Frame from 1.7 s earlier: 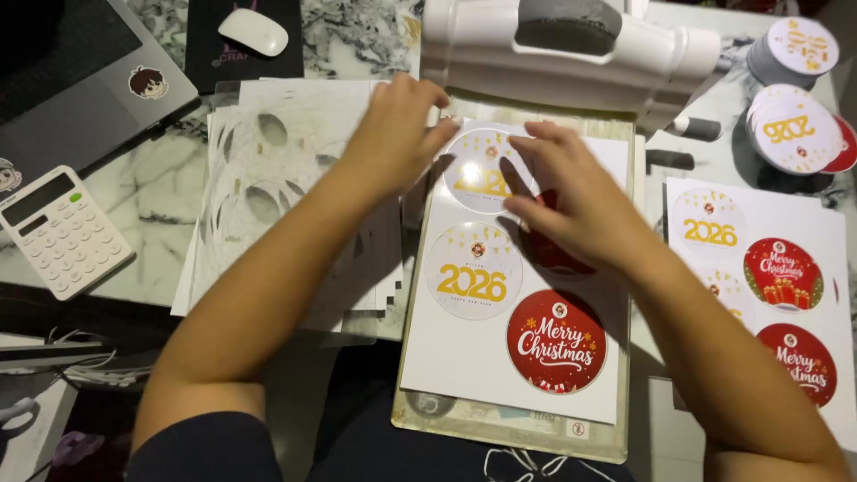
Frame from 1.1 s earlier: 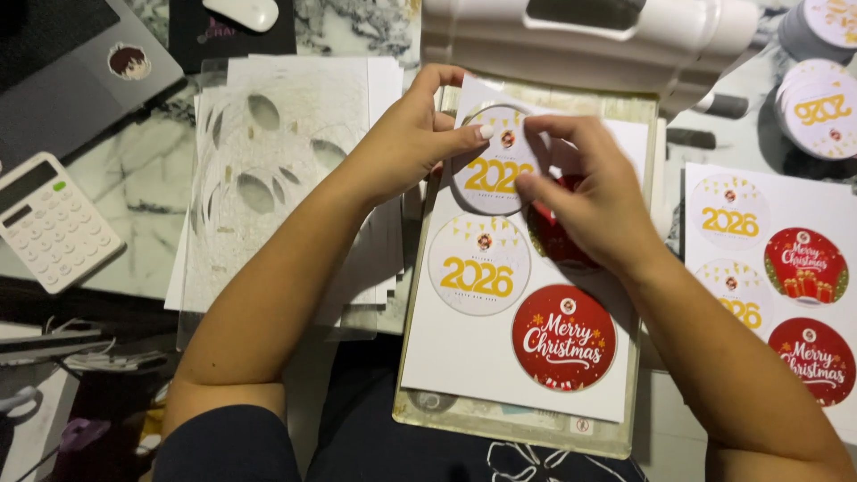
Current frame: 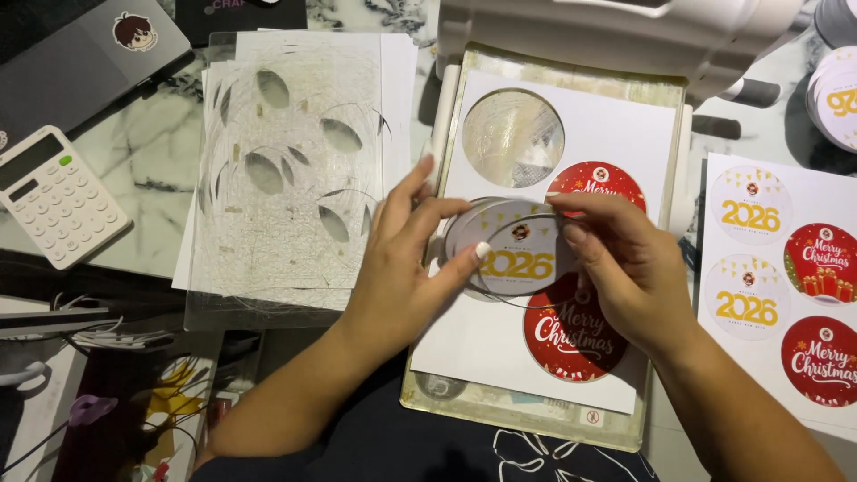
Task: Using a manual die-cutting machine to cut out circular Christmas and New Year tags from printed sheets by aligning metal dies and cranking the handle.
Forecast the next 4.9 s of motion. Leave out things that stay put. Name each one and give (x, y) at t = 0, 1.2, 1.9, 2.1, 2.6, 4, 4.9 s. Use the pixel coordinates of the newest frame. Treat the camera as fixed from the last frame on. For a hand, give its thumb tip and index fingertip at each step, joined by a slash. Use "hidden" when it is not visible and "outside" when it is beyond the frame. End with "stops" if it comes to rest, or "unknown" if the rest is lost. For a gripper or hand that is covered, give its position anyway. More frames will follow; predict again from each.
round white 2026 tag: (518, 252) (521, 253) (524, 260) (507, 213) (482, 236) (511, 293) (515, 283)
round white 2026 tag: (495, 249) (510, 251) (520, 259) (504, 216) (475, 235) (501, 293) (505, 287)
red Christmas tag with gifts: (596, 204) (596, 204) (596, 204) (596, 204) (596, 204) (614, 217) (583, 227)
thin metal ring die: (525, 260) (544, 236) (558, 249) (722, 279) (735, 169) (694, 274) (614, 354)
thin metal ring die: (493, 250) (527, 246) (547, 255) (716, 285) (729, 168) (686, 281) (616, 377)
thin metal ring die: (596, 206) (596, 206) (596, 206) (596, 206) (596, 206) (620, 216) (602, 338)
left hand: (477, 256)/(468, 210) (494, 267)/(511, 211) (483, 272)/(515, 240) (458, 241)/(469, 204) (505, 156)/(530, 189) (547, 199)/(590, 181) (544, 190)/(565, 170)
right hand: (574, 233)/(558, 203) (554, 219)/(552, 200) (556, 215)/(554, 199) (790, 232)/(778, 231) (701, 91)/(686, 110) (674, 192)/(674, 180) (620, 352)/(646, 338)

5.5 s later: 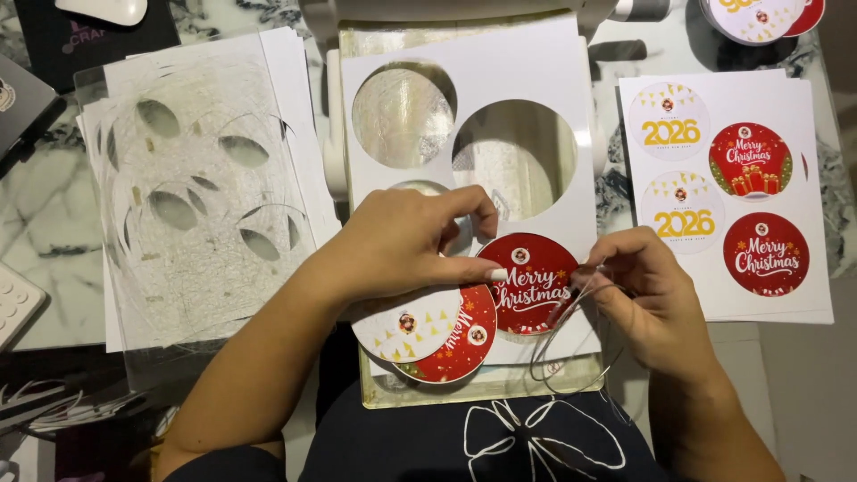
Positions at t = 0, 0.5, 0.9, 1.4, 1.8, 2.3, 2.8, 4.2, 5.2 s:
round white 2026 tag: (406, 316) (402, 325) (397, 306) (438, 266) (402, 219) hidden hidden (435, 173) outside
round white 2026 tag: (406, 319) (402, 328) (397, 309) (437, 271) (401, 224) hidden hidden hidden hidden
red Christmas tag with gifts: (453, 335) (451, 347) (456, 309) (490, 249) (565, 202) (477, 253) (675, 46) hidden hidden
red Christmas tag with snowflakes: (528, 285) (525, 282) (506, 227) (551, 235) (602, 226) (478, 250) (677, 45) hidden hidden
thin metal ring die: (578, 315) (567, 281) (617, 262) (595, 267) (654, 236) (518, 302) (666, 82) (746, 263) (748, 40)
thin metal ring die: (578, 328) (567, 298) (617, 271) (602, 282) (654, 242) (517, 309) (665, 87) (746, 263) (748, 40)
thin metal ring die: (576, 319) (559, 278) (613, 262) (593, 265) (653, 239) (520, 311) (672, 86) (759, 273) (753, 39)
thin metal ring die: (530, 285) (539, 278) (610, 266) (593, 270) (653, 244) (521, 312) (673, 85) (761, 275) (753, 39)
left hand: (499, 275)/(483, 236) (490, 279)/(455, 284) (475, 225)/(458, 245) (457, 184)/(450, 191) (378, 131)/(380, 139) (436, 200)/(460, 174) (353, 206)/(358, 162) (390, 201)/(400, 133) (377, 238)/(319, 183)
right hand: (592, 283)/(594, 263) (587, 271)/(599, 252) (659, 246)/(653, 233) (587, 236)/(579, 242) (626, 237)/(631, 244) (497, 262)/(498, 260) (701, 65)/(694, 64) (795, 231)/(784, 237) (783, 7)/(820, 4)

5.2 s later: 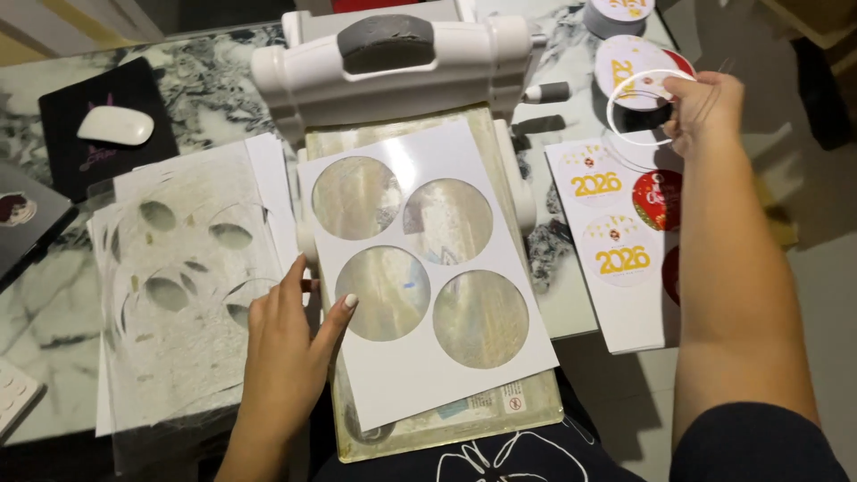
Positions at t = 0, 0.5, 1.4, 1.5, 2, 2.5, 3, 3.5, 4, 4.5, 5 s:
white sheet with four cut circles: (418, 261) (223, 266) (160, 294) stops
uncut printed holiday sheet: (649, 238) (650, 238) (650, 237) (652, 242) (549, 256) (426, 257) (435, 264) (436, 266) (446, 263) stops
thin metal ring die: (651, 107) hidden hidden hidden hidden (565, 360) (565, 361) (555, 369) (484, 307) (392, 275) (374, 246)
thin metal ring die: (651, 107) hidden hidden hidden hidden (565, 360) (565, 361) (555, 369) (484, 307) (393, 278) (320, 263)
thin metal ring die: (651, 107) hidden hidden hidden hidden (565, 360) (565, 361) (555, 369) (484, 307) (393, 278) (312, 266)
thin metal ring die: (651, 107) hidden hidden hidden hidden (565, 360) (565, 361) (555, 369) (484, 307) (393, 278) (306, 269)
left hand: (350, 299)/(300, 257) (120, 303)/(122, 287) (461, 318)/(472, 291) (508, 322)/(526, 284) (483, 288)/(499, 243) (372, 286)/(340, 237) (376, 286)/(342, 229) (372, 286)/(340, 228) (444, 334)/(476, 287) (344, 279)/(381, 271) (282, 275)/(304, 258)

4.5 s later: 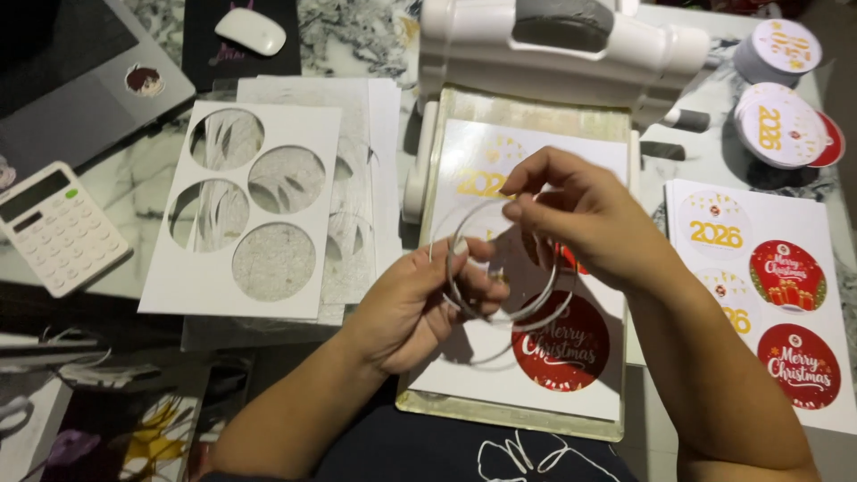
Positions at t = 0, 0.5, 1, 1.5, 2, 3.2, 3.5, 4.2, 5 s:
thin metal ring die: (502, 258) (494, 224) (478, 221) (467, 214) (495, 159) (492, 175) stops
thin metal ring die: (502, 261) (443, 223) (392, 219) (344, 210) (331, 164) (369, 163) stops
thin metal ring die: (502, 261) (434, 224) (384, 220) (340, 213) (331, 164) (372, 167) stops
thin metal ring die: (502, 261) (427, 224) (381, 220) (340, 213) (331, 164) (372, 167) stops
left hand: (453, 246)/(488, 250) (404, 222)/(427, 213) (428, 243)/(417, 209) (400, 233)/(381, 200) (284, 194)/(278, 176) (448, 182)/(445, 155) (448, 181)/(447, 156) (449, 179)/(450, 159) (441, 178)/(449, 157)
right hand: (509, 211)/(511, 196) (510, 176)/(501, 168) (505, 167)/(499, 149) (499, 165)/(511, 158) (537, 123)/(546, 124) (527, 200)/(533, 156) stops

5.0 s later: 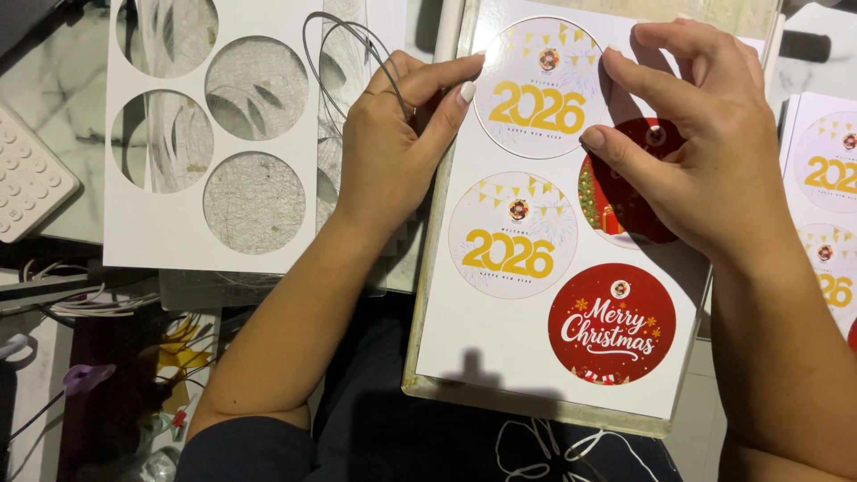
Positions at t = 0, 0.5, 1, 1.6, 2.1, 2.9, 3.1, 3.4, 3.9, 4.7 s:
thin metal ring die: (356, 74) (358, 74) (360, 74) (361, 74) (425, 148) (512, 249) (511, 241) stops
thin metal ring die: (362, 79) (365, 79) (366, 80) (367, 80) (347, 139) (316, 232) (320, 224) (327, 219) (324, 223) (324, 227)
thin metal ring die: (362, 79) (365, 79) (366, 80) (367, 80) (347, 153) (315, 269) (318, 256) (327, 242) (331, 246) (333, 249)
left hand: (462, 94)/(476, 60) (462, 95)/(478, 63) (464, 95)/(478, 64) (464, 96)/(478, 65) (464, 409)/(525, 390) (430, 235)/(435, 196) (424, 227)/(434, 192) (438, 234)/(441, 198) (439, 237)/(449, 203) (440, 242)/(448, 206)
right hand: (590, 128)/(607, 58) (615, 115)/(608, 62) (633, 108)/(611, 59) (632, 109)/(607, 64) (622, 227)/(640, 161) (558, 201)/(580, 211) (558, 199)/(581, 209) (568, 204)/(588, 203) (572, 209)/(589, 205) (572, 213)/(585, 205)

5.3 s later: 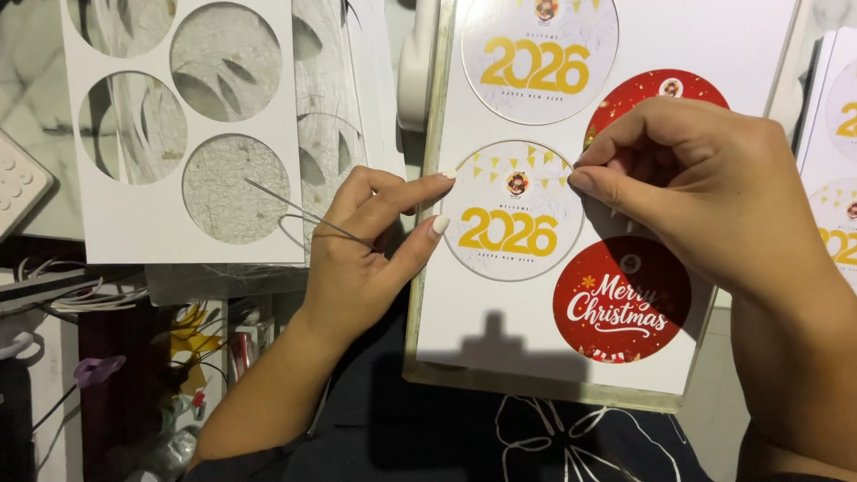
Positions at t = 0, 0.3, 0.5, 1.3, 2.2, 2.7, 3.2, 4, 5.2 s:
thin metal ring die: (311, 214) (308, 212) (308, 212) (309, 212) (309, 217) (311, 217) (273, 283) (609, 329) (656, 147)
thin metal ring die: (321, 237) (319, 236) (319, 235) (316, 240) (312, 246) (314, 244) (280, 291) (539, 358) (338, 220)
left hand: (436, 221)/(440, 183) (438, 222)/(441, 183) (438, 222)/(441, 184) (435, 224)/(442, 184) (434, 224)/(438, 183) (437, 226)/(439, 183) (390, 297)/(411, 280) (537, 315)/(578, 297) (254, 279)/(327, 208)
right hand: (578, 179)/(591, 166) (580, 181)/(595, 170) (580, 181)/(595, 170) (576, 182)/(591, 173) (574, 182)/(589, 175) (573, 182)/(589, 177) (589, 186)/(602, 177) (701, 282)/(716, 291) (726, 95)/(749, 111)

